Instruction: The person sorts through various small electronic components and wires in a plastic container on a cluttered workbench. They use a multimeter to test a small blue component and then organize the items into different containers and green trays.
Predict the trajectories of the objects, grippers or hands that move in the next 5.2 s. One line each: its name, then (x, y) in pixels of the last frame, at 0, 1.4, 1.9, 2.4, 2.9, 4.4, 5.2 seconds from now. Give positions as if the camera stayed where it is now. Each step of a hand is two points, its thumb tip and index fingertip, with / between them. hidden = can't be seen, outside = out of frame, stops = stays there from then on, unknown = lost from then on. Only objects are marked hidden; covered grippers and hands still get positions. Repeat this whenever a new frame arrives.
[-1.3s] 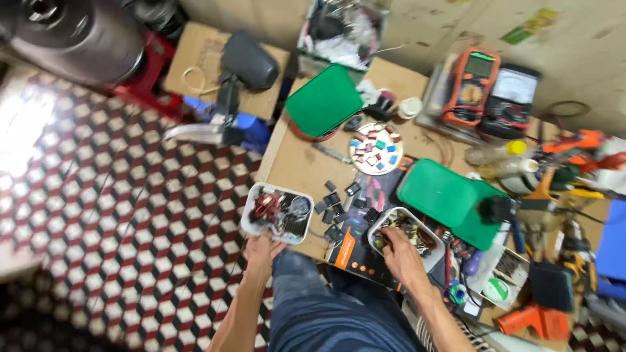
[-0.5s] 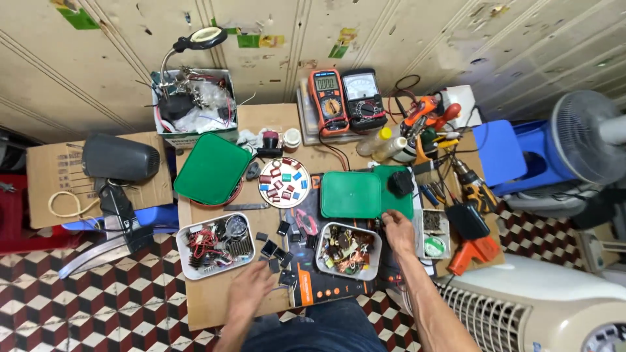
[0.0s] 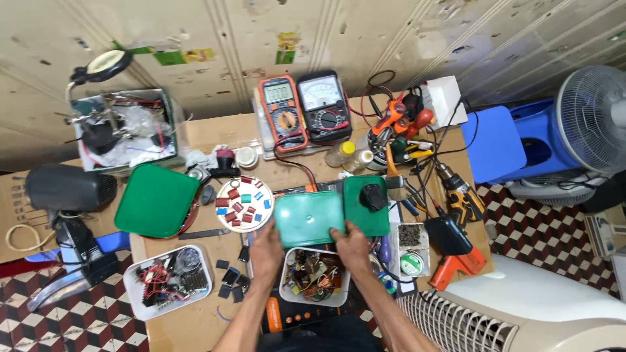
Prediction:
scuffed green plastic lid: (367, 208) (364, 205) (364, 196) (336, 274) (265, 302) (268, 302) (325, 256)
left hand: (278, 230)/(274, 220) (280, 244)/(269, 231) (246, 292)/(240, 277) (145, 303)/(118, 277) (137, 321)/(133, 307) (148, 314)/(148, 300) (132, 297)/(137, 286)
right hand: (334, 229)/(349, 221) (368, 228)/(368, 229) (377, 215)/(374, 216) (358, 303)/(353, 301) (288, 322)/(288, 316) (289, 327)/(290, 320) (335, 291)/(349, 280)

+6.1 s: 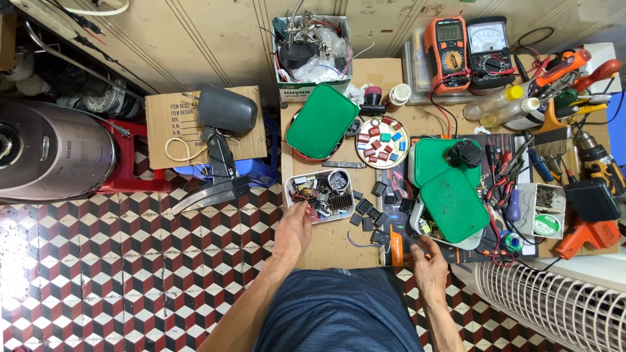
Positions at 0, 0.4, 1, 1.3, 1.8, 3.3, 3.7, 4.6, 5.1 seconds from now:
scuffed green plastic lid: (454, 205) (454, 205) (454, 205) (454, 205) (459, 209) (323, 192) (322, 190) (327, 204) (327, 203)
left hand: (306, 220)/(305, 202) (326, 215)/(312, 183) (343, 217)/(335, 180) (335, 205)/(331, 178) (338, 212)/(328, 181) (292, 198)/(288, 187) (291, 193)/(288, 186) (301, 188)/(294, 183) (307, 183)/(303, 188)
right hand: (414, 247)/(423, 235) (412, 248)/(420, 237) (411, 258)/(419, 247) (422, 255)/(428, 246) (471, 235)/(472, 239) (359, 188)/(361, 186) (359, 179)/(362, 182) (363, 198)/(366, 205) (363, 198)/(367, 208)

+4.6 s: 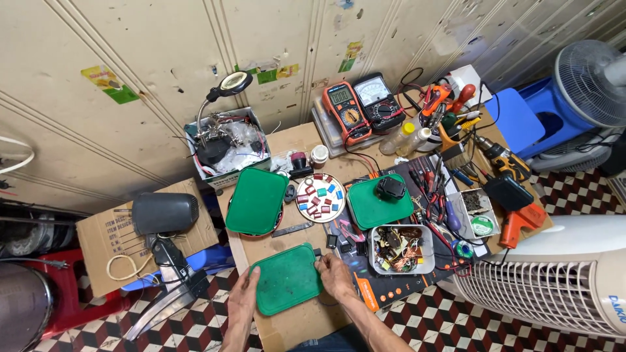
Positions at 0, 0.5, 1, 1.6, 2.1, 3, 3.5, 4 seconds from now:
scuffed green plastic lid: (287, 279) (286, 277) (277, 285) (296, 298) (303, 264) (306, 272) (305, 271) (301, 273)
left hand: (256, 272)/(248, 268) (260, 267)/(259, 270) (249, 276)/(252, 277) (266, 275)/(265, 277) (272, 254)/(269, 262) (300, 298)/(279, 268) (286, 283)/(283, 275) (281, 285)/(274, 272)
right hand: (317, 262)/(322, 267) (317, 261)/(324, 269) (308, 264)/(316, 272) (310, 260)/(313, 263) (329, 254)/(326, 261) (341, 258)/(331, 260) (338, 257)/(337, 257) (327, 269)/(324, 262)

